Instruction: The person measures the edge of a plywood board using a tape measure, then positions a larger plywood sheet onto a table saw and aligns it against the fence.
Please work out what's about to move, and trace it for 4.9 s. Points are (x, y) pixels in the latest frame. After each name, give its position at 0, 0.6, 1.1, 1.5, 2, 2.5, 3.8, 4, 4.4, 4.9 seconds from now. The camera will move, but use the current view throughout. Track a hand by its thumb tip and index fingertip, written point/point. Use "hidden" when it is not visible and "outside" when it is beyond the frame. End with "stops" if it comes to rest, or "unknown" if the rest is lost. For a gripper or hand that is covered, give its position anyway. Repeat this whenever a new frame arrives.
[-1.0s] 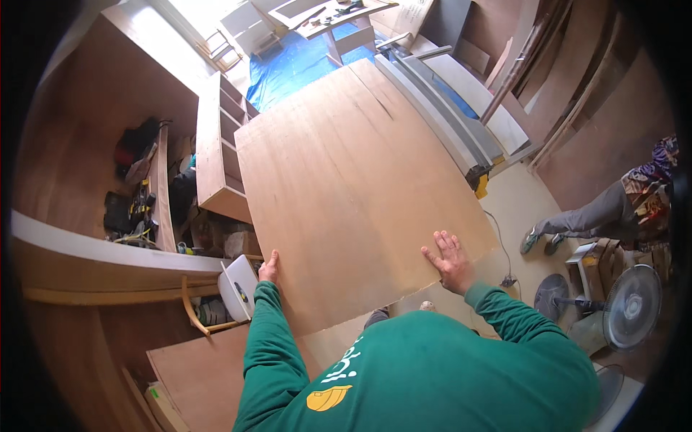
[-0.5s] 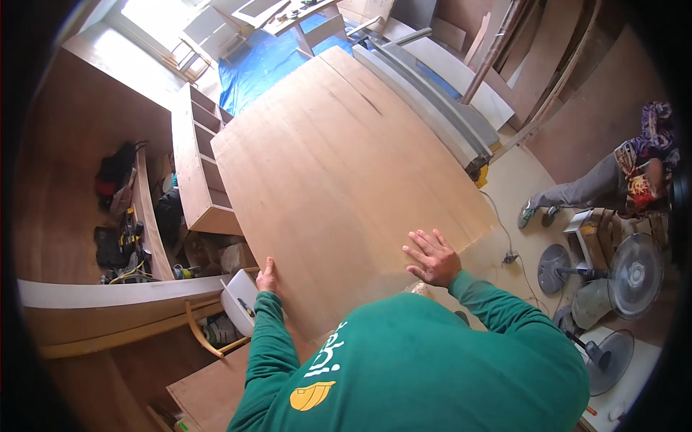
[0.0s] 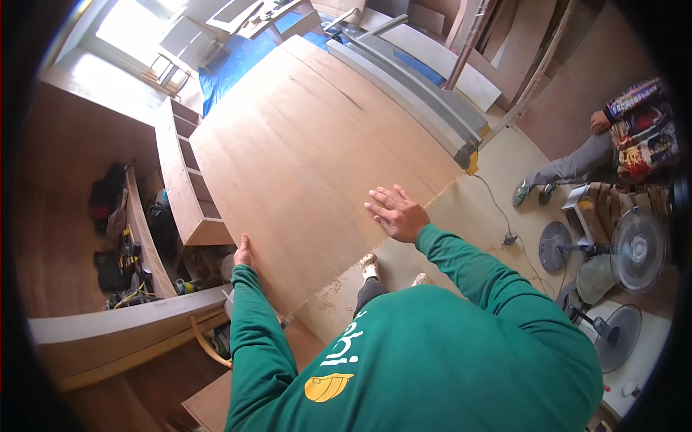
large plywood sheet: (311, 162) (297, 143) (294, 135) (289, 129) (280, 119) (272, 111) (255, 116) (248, 127) (242, 123) (253, 114)
left hand: (242, 234)/(252, 241) (363, 214)/(342, 189) (354, 196)/(336, 172) (344, 187)/(331, 165) unknown
right hand: (378, 218)/(370, 204) (353, 188)/(345, 174) (344, 177)/(336, 162) (334, 183)/(329, 166) (354, 209)/(352, 182) (385, 257)/(387, 255) (431, 304)/(440, 304) (446, 303)/(455, 303) (307, 155)/(315, 135) (308, 168)/(317, 130)

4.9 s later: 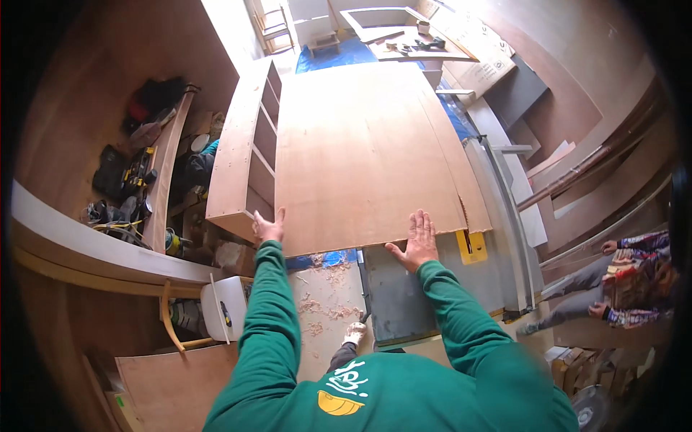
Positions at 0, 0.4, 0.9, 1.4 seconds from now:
large plywood sheet: (365, 154) (365, 174) (352, 209) (336, 245)
left hand: (287, 208)/(267, 212) (275, 226)/(272, 240) (272, 277)/(274, 284) (275, 308)/(281, 309)
right hand: (389, 245)/(416, 214) (385, 257)/(415, 218) (407, 293)/(405, 269) (423, 322)/(419, 303)

